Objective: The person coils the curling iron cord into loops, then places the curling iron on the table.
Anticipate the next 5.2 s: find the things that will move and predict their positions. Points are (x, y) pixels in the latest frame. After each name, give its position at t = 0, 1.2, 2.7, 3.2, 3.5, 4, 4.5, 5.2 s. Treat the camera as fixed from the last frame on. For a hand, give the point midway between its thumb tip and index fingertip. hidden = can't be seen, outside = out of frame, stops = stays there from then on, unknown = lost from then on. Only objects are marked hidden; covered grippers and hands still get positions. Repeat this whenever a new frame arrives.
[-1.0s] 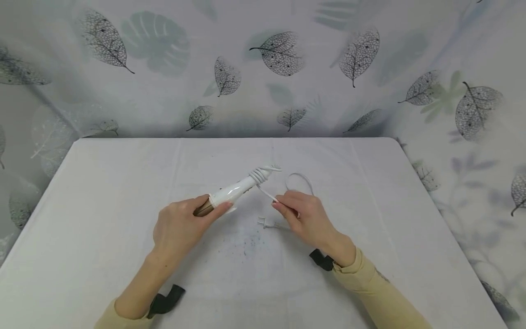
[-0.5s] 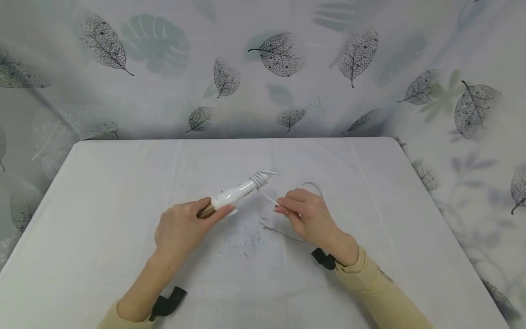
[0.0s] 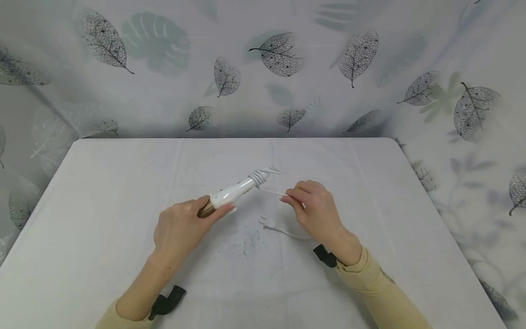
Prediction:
white curling iron with cord: (236, 192) (253, 222) (264, 238) (261, 224) (255, 211) (249, 202) (245, 198) (231, 187)
left hand: (219, 217) (233, 239) (241, 247) (237, 236) (234, 229) (232, 219) (227, 219) (214, 213)
right hand: (285, 200) (282, 206) (287, 212) (285, 207) (288, 208) (277, 212) (275, 208) (277, 207)

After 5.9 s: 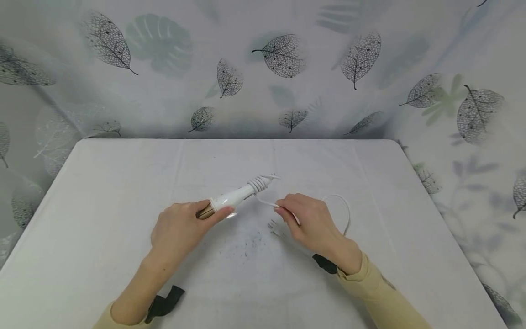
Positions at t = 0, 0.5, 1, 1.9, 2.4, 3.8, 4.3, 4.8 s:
white curling iron with cord: (236, 196) (244, 209) (250, 222) (264, 239) (263, 231) (247, 200) (241, 195) (242, 198)
left hand: (222, 217) (224, 229) (228, 239) (237, 251) (241, 241) (230, 219) (223, 220) (223, 223)

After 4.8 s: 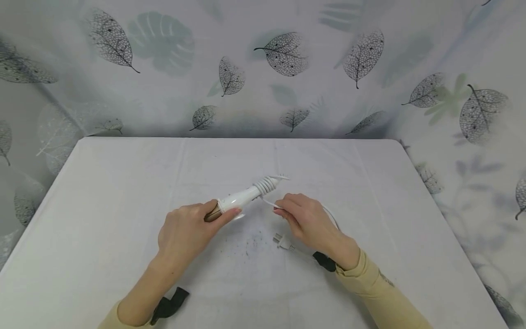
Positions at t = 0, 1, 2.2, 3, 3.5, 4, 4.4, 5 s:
white curling iron with cord: (243, 196) (250, 206) (263, 237) (267, 238) (260, 215) (251, 204) (243, 193) (241, 194)
left hand: (224, 221) (227, 230) (238, 247) (244, 246) (235, 234) (228, 225) (224, 218) (223, 220)
right hand: (278, 212) (282, 207) (283, 226) (282, 219) (279, 211) (273, 219) (274, 207) (281, 208)

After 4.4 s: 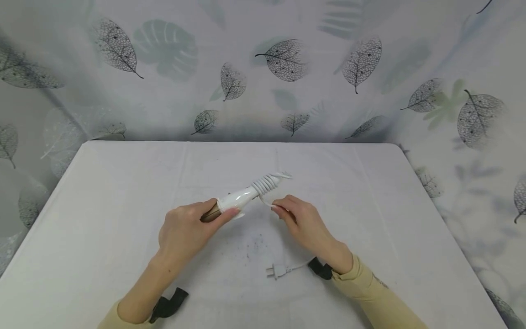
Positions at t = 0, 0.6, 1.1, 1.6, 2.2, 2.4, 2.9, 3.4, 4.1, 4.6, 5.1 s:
white curling iron with cord: (244, 196) (242, 196) (245, 203) (248, 210) (255, 226) (256, 230) (267, 250) (272, 248) (265, 217) (258, 209) (246, 195)
left hand: (225, 220) (224, 222) (228, 226) (228, 233) (232, 243) (232, 246) (243, 259) (249, 255) (244, 235) (243, 225) (226, 221)
right hand: (274, 210) (281, 210) (281, 210) (285, 209) (285, 213) (285, 215) (280, 223) (282, 222) (286, 213) (281, 217) (275, 213)

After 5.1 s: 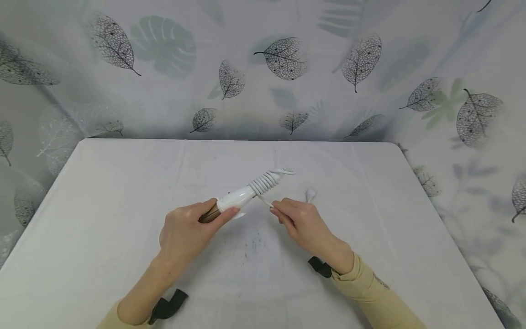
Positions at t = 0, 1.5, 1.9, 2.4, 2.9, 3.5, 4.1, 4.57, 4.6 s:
white curling iron with cord: (244, 194) (254, 220) (260, 234) (264, 242) (270, 251) (268, 238) (252, 202) (247, 199) (247, 199)
left hand: (224, 221) (233, 239) (235, 249) (238, 255) (248, 260) (248, 251) (235, 229) (229, 227) (229, 227)
right hand: (274, 212) (279, 215) (277, 217) (281, 218) (283, 218) (277, 215) (272, 218) stops

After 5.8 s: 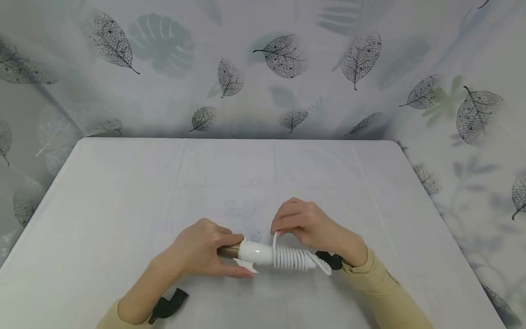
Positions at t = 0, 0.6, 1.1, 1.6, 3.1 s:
white curling iron with cord: (270, 255) (268, 235) (264, 217) (257, 206) (257, 220)
left hand: (247, 265) (246, 251) (244, 239) (240, 229) (235, 233)
right hand: (276, 235) (275, 220) (271, 210) (269, 219) (271, 245)

